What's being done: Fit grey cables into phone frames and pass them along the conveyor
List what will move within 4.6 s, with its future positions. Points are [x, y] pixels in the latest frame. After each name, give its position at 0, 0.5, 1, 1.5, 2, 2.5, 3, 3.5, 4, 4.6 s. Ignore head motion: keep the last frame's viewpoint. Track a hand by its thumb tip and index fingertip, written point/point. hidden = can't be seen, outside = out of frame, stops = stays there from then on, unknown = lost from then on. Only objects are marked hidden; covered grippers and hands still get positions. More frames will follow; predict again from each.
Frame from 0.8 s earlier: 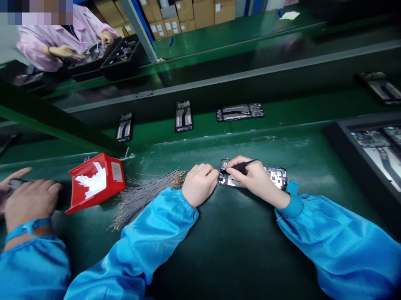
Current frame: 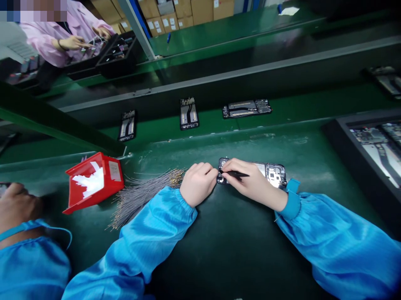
black tweezers: [235, 174] [304, 158] [285, 181] [289, 183] [289, 183] [289, 182] [288, 182] [287, 196] [282, 184] [261, 178]
left hand: [217, 174]/[214, 178] [217, 184]/[218, 184] [237, 192]/[233, 192] [245, 191]/[242, 192] [244, 190]/[242, 192] [244, 190]/[242, 192] [244, 190]/[242, 192] [245, 190]/[242, 192] [245, 188]/[242, 187] [244, 183]/[248, 181]
right hand: [225, 174]/[222, 175] [285, 160]/[284, 164] [265, 182]/[262, 180] [267, 185]/[270, 186] [266, 185]/[265, 187] [265, 185]/[266, 188] [265, 185]/[265, 187] [265, 192]/[262, 195] [265, 186]/[262, 187] [256, 185]/[249, 177]

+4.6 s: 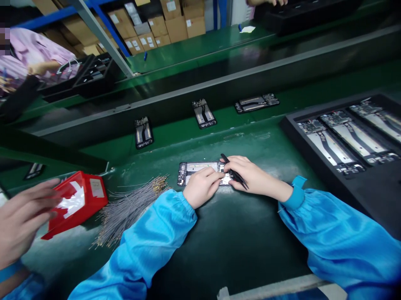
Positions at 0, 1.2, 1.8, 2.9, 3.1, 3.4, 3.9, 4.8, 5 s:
black tweezers: [234, 172] [230, 167] [227, 167] [218, 165] [222, 167] [220, 168] stops
left hand: [221, 180]/[225, 178] [210, 185]/[219, 185] [213, 186]/[221, 186] [206, 185]/[215, 189] [206, 182]/[211, 183] stops
right hand: [232, 180]/[224, 174] [229, 180]/[222, 169] [228, 180]/[221, 169] [221, 182]/[215, 169] [219, 183]/[216, 170] [218, 182]/[215, 171] [216, 183]/[214, 172] [217, 180]/[214, 172] [218, 179]/[214, 172]

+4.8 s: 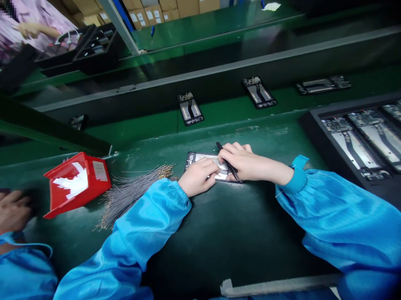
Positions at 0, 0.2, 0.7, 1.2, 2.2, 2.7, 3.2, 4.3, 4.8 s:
black tweezers: [228, 163] [227, 162] [222, 160] [225, 161] [225, 162] [250, 114] hidden hidden [355, 254]
open black phone frame: [214, 167] [215, 167] [217, 165] [217, 165] [217, 164] [230, 161] [185, 103] [203, 109] [203, 109]
open black phone frame: [259, 92] [259, 92] [259, 92] [259, 92] [259, 92] [259, 92] [291, 80] outside outside
left hand: [215, 174]/[218, 176] [214, 174]/[217, 177] [214, 174]/[218, 178] [214, 174]/[217, 177] [213, 182]/[217, 186] [215, 181]/[225, 158] [191, 106]/[181, 103] unknown
right hand: [226, 174]/[223, 165] [226, 173]/[223, 165] [226, 172]/[220, 164] [225, 174]/[222, 164] [226, 174]/[222, 165] [240, 122]/[241, 115] [279, 93]/[291, 84] outside [342, 248]/[355, 232]

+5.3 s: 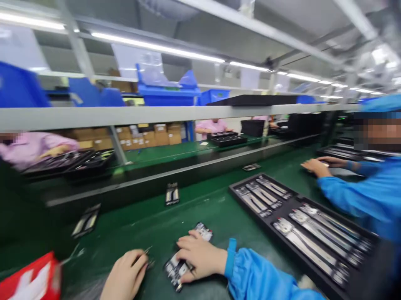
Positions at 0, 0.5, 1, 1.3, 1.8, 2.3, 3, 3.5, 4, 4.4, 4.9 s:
black tweezers: [188, 266] [187, 250] [190, 231] [186, 229] [186, 230] [187, 229] [187, 228] [187, 229] [187, 230] [183, 236] [219, 206]
open black phone frame: [188, 254] [196, 243] [196, 233] stops
left hand: [144, 263]/[147, 263] [163, 261]/[165, 265] [171, 250]/[172, 253] [170, 251]/[171, 255] [171, 249]/[171, 258] [172, 250]/[171, 259] [172, 248]/[171, 257] [172, 249]/[171, 258] [172, 249]/[171, 258] [172, 249]/[171, 257] [173, 261]/[176, 262]
right hand: [180, 286]/[176, 260] [180, 274]/[180, 249] [182, 244]/[181, 229] [175, 235]/[172, 239] [179, 238]/[177, 231] [179, 238]/[179, 237] [179, 237]/[179, 235] [179, 238]/[179, 236] [179, 239]/[178, 237] [178, 241]/[177, 243] [211, 210]/[212, 206]

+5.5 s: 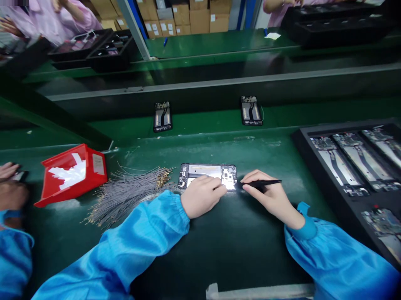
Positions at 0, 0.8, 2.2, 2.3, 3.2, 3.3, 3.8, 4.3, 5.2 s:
black tweezers: [260, 183] [260, 185] [260, 198] [260, 199] [261, 185] [261, 185] [262, 187] [262, 186] [255, 197]
right hand: [245, 186]/[244, 186] [244, 189]/[243, 188] [243, 195]/[240, 195] [242, 198]/[239, 197] [243, 189]/[243, 188] [243, 189]/[243, 189] [244, 190]/[243, 190] [243, 189]/[242, 188] [241, 195]/[238, 196]

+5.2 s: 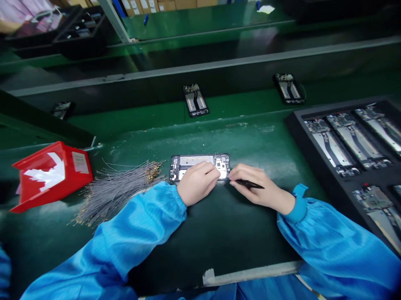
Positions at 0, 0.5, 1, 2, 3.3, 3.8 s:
black tweezers: [247, 184] [233, 166] [232, 166] [228, 162] [220, 159] [218, 162]
left hand: [218, 176]/[217, 179] [218, 172]/[219, 174] [216, 181]/[224, 181] [212, 182]/[218, 179] [205, 180]/[213, 182] [204, 177]/[208, 178]
right hand: [234, 183]/[231, 185] [227, 175]/[221, 167] [228, 175]/[221, 166] [228, 175]/[220, 164] [218, 175]/[214, 162] [215, 176]/[214, 166]

